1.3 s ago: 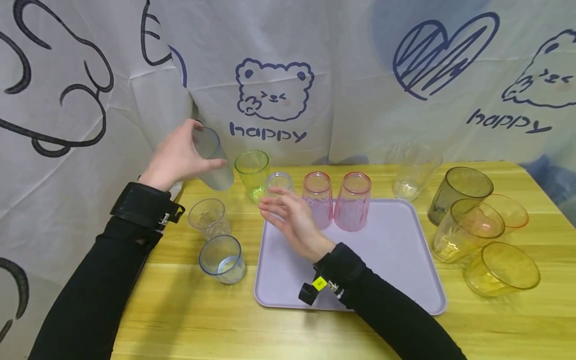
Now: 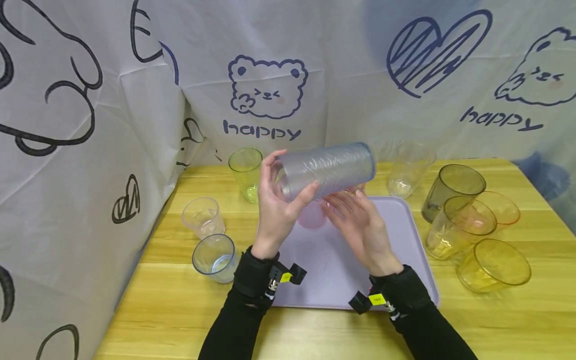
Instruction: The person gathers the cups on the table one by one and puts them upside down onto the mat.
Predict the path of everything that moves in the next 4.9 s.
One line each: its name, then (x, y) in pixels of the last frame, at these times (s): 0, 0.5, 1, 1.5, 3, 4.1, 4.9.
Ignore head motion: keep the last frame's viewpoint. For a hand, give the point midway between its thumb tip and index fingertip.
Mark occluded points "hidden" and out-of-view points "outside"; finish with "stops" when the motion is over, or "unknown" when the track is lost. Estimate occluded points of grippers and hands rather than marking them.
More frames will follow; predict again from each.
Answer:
tall frosted blue cup: (324, 171) (343, 182) (354, 191) (361, 192) (387, 203) (395, 197) (386, 201)
left hand: (299, 166) (317, 178) (332, 189) (337, 196) (357, 207) (344, 201) (342, 201)
right hand: (342, 186) (364, 177) (372, 175) (378, 174) (383, 177) (387, 178) (376, 186)

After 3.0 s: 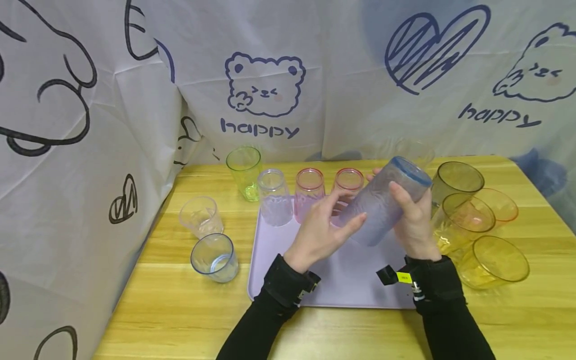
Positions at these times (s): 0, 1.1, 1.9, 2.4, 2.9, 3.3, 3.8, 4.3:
left hand: (356, 206) (342, 199) (341, 200) (332, 195) (336, 196) (338, 197) (338, 197) (332, 192)
right hand: (381, 175) (385, 176) (375, 184) (380, 189) (379, 188) (379, 188) (380, 188) (383, 181)

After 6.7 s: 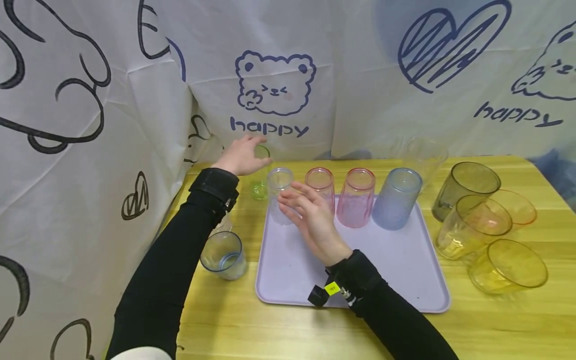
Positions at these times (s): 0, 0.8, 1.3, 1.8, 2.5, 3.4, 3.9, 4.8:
translucent green cup: (258, 174) (244, 183) (245, 183) (244, 183) (233, 179) (287, 202) (324, 190) (359, 197)
left hand: (268, 151) (247, 162) (249, 170) (249, 171) (237, 167) (276, 189) (300, 180) (338, 196)
right hand: (288, 190) (273, 202) (271, 205) (272, 207) (278, 203) (333, 186) (368, 174) (384, 174)

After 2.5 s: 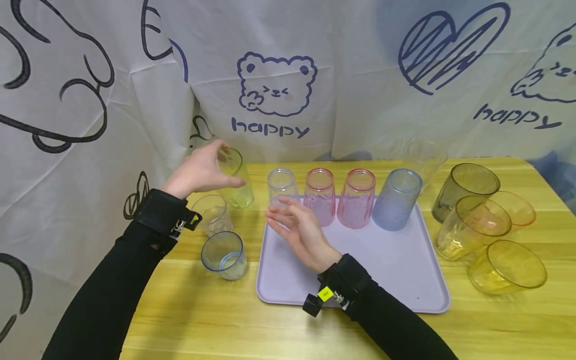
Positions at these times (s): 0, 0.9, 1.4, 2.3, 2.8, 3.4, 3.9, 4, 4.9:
translucent green cup: (235, 179) (289, 201) (327, 189) (359, 196) (366, 199) (363, 201) (334, 211) (327, 213) (281, 224)
left hand: (238, 168) (277, 189) (301, 180) (338, 197) (344, 203) (336, 206) (300, 210) (294, 208) (269, 186)
right hand: (279, 203) (334, 186) (368, 175) (385, 175) (386, 176) (377, 179) (329, 193) (322, 195) (270, 211)

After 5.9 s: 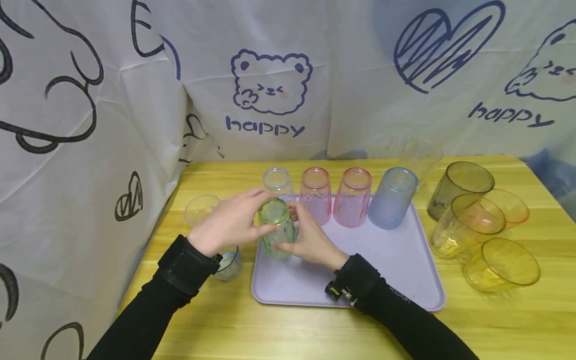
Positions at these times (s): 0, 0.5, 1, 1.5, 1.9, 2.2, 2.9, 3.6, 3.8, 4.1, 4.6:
left hand: (278, 211) (278, 210) (283, 205) (297, 200) (317, 191) (327, 192) (374, 200) (403, 217) (407, 222) (413, 227) (414, 229)
right hand: (277, 224) (276, 223) (282, 223) (301, 220) (330, 212) (349, 209) (410, 203) (451, 209) (452, 209) (452, 208) (439, 216)

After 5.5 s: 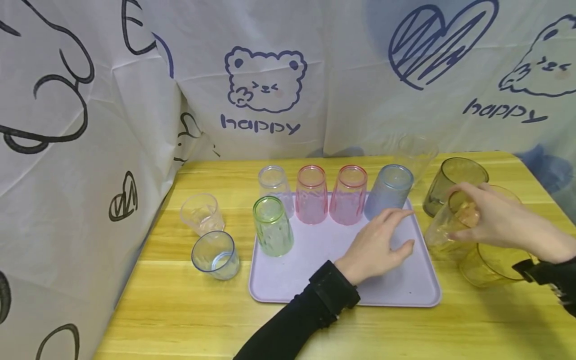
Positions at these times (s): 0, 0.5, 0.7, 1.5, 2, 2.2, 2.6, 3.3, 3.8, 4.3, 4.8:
translucent amber cup: (453, 219) (440, 214) (418, 217) (380, 224) (365, 227) (365, 229) (361, 232) (348, 232) (347, 232) (339, 226) (320, 222)
left hand: (403, 223) (389, 218) (376, 218) (346, 208) (343, 206) (345, 205) (346, 210) (349, 211) (350, 211) (339, 207) (293, 193)
right hand: (437, 214) (433, 208) (421, 210) (396, 216) (382, 219) (380, 221) (372, 227) (349, 234) (346, 233) (335, 230) (313, 224)

